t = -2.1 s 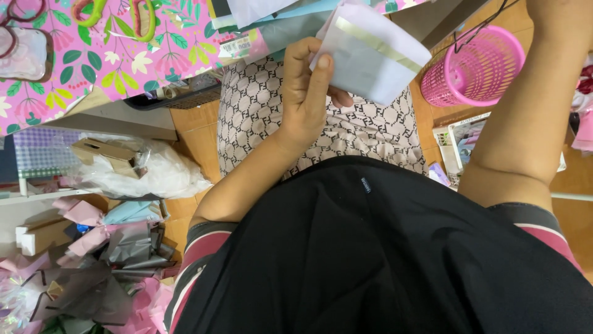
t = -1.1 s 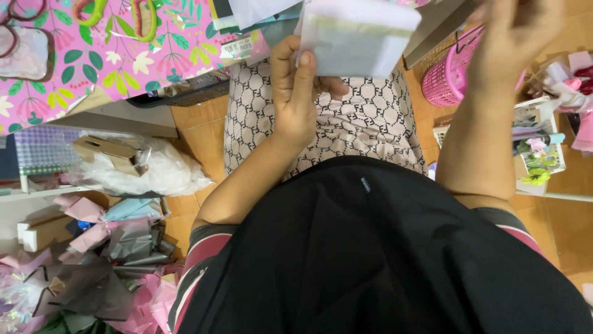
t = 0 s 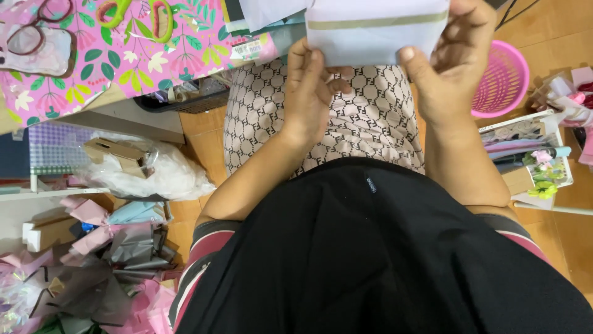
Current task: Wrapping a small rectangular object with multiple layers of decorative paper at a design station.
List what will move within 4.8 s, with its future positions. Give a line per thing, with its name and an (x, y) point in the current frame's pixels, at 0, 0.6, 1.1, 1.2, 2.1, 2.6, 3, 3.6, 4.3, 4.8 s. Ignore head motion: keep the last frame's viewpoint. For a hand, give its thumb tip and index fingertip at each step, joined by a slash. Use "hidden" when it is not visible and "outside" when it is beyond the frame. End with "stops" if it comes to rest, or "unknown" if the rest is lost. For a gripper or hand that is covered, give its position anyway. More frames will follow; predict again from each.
small box wrapped in lavender paper with gold stripe: (376, 28) (384, 53) (356, 81) (353, 83) (334, 66) (361, 51) (362, 54) (376, 48) (389, 47) (392, 47)
left hand: (317, 55)/(321, 45) (319, 54)/(313, 48) (351, 75)/(371, 62) (351, 72)/(368, 72) (307, 50)/(345, 45) (351, 83)/(310, 27) (362, 86)/(343, 48) (350, 80)/(355, 74) (369, 98)/(366, 80) (368, 94)/(370, 82)
right hand: (406, 47)/(454, 10) (422, 42)/(433, 7) (369, 94)/(374, 61) (350, 120)/(363, 74) (342, 109)/(346, 94) (389, 76)/(389, 75) (387, 82)/(380, 79) (388, 76)/(379, 78) (402, 79)/(388, 86) (393, 90)/(383, 88)

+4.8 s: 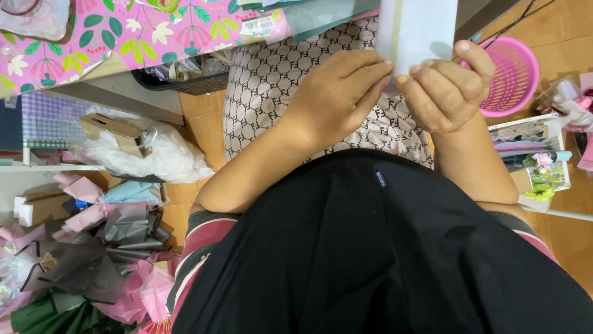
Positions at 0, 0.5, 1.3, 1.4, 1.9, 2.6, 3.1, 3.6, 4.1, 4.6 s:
small box wrapped in lavender paper with gold stripe: (417, 30) (392, 34) (385, 43) (385, 44) (384, 44) (403, 43) (413, 42) (440, 40) (427, 47) (421, 37)
left hand: (386, 80)/(389, 67) (388, 69)/(379, 73) (387, 70)/(377, 72) (382, 69)/(376, 71) (384, 70)/(378, 74) (368, 70)/(369, 63) (396, 104)/(375, 16) (394, 87)/(399, 45) (388, 76)/(381, 59) (381, 68)/(369, 54)
right hand: (412, 76)/(402, 74) (405, 66)/(394, 77) (410, 69)/(387, 79) (413, 73)/(389, 82) (419, 75)/(394, 82) (422, 94)/(402, 88) (412, 101)/(406, 94) (406, 88)/(398, 91) (382, 103)/(388, 102) (386, 74)/(403, 64)

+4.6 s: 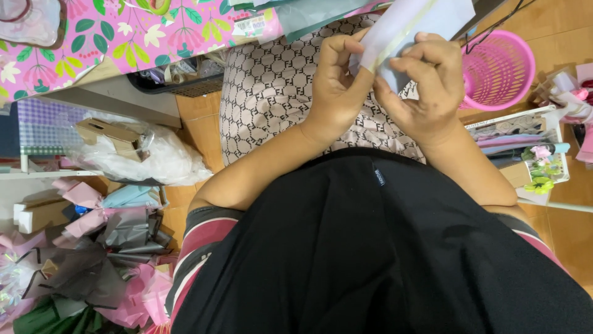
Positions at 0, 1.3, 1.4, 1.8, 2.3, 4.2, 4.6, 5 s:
small box wrapped in lavender paper with gold stripe: (412, 32) (364, 61) (367, 49) (360, 42) (357, 34) (349, 46) (358, 50) (382, 46)
left hand: (374, 65)/(361, 50) (365, 40)/(350, 48) (387, 63)/(365, 52) (382, 64)/(371, 54) (354, 54)/(359, 64) (305, 24)/(310, 27) (318, 41)/(320, 44) (345, 52)/(301, 2)
right hand: (379, 71)/(395, 60) (391, 50)/(394, 50) (401, 37)/(402, 41) (394, 53)/(396, 52) (389, 74)/(393, 74) unknown

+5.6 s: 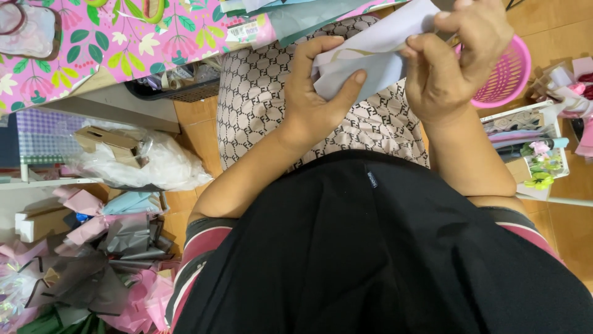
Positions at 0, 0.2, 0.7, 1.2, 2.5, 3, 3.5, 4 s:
small box wrapped in lavender paper with gold stripe: (375, 56) (379, 56) (394, 52) (395, 52) (398, 51) (401, 55) (400, 57) (397, 64)
left hand: (362, 79)/(339, 45) (365, 83)/(342, 54) (357, 74)/(340, 54) (366, 56)/(372, 42) (371, 50)/(373, 50) (383, 50)/(383, 48) (380, 51)/(383, 50) (386, 57)/(392, 46)
right hand: (409, 42)/(420, 34) (418, 38)/(425, 37) (402, 46)/outside (383, 59)/(413, 28) (390, 42)/(414, 19) (396, 48)/(418, 27) (396, 48)/(416, 30) (397, 53)/(407, 36)

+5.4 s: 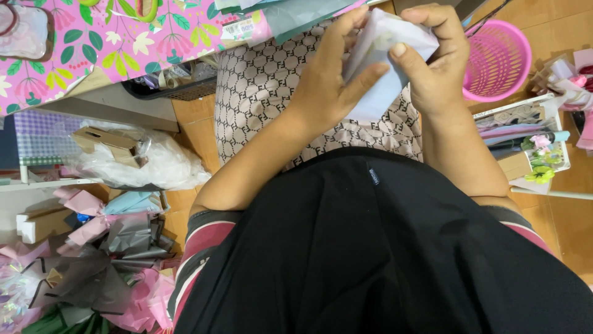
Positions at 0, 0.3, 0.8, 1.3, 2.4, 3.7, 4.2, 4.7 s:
small box wrapped in lavender paper with gold stripe: (385, 60) (376, 46) (373, 36) (373, 47) (372, 73) (358, 56) (364, 70) (365, 59)
left hand: (382, 66)/(365, 13) (371, 61)/(364, 26) (352, 47)/(359, 52) (344, 61)/(361, 60) (347, 86)/(378, 63) (335, 80)/(347, 60) (351, 70)/(338, 38) (346, 65)/(323, 33)
right hand: (396, 47)/(410, 19) (380, 57)/outside (401, 61)/(413, 48) (397, 49)/(407, 54) (399, 60)/(405, 65) unknown

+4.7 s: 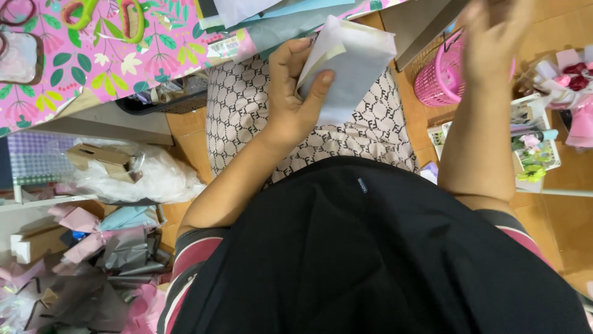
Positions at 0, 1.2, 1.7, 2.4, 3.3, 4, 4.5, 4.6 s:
small box wrapped in lavender paper with gold stripe: (347, 70) (365, 81) (364, 94) (358, 73) (363, 82) (363, 91) (368, 97) (369, 97)
left hand: (329, 76)/(305, 46) (329, 67)/(333, 57) (321, 68)/(327, 62) (341, 95)/(342, 75) (341, 79)/(347, 70) (342, 77)/(340, 71) (340, 81)/(339, 77) (342, 82)/(338, 78)
right hand: (476, 1)/outside (367, 88)/(392, 35) (371, 107)/(393, 28) (340, 117)/(384, 23) (356, 102)/(388, 21) (365, 113)/(388, 23) (372, 119)/(382, 30) (372, 120)/(382, 32)

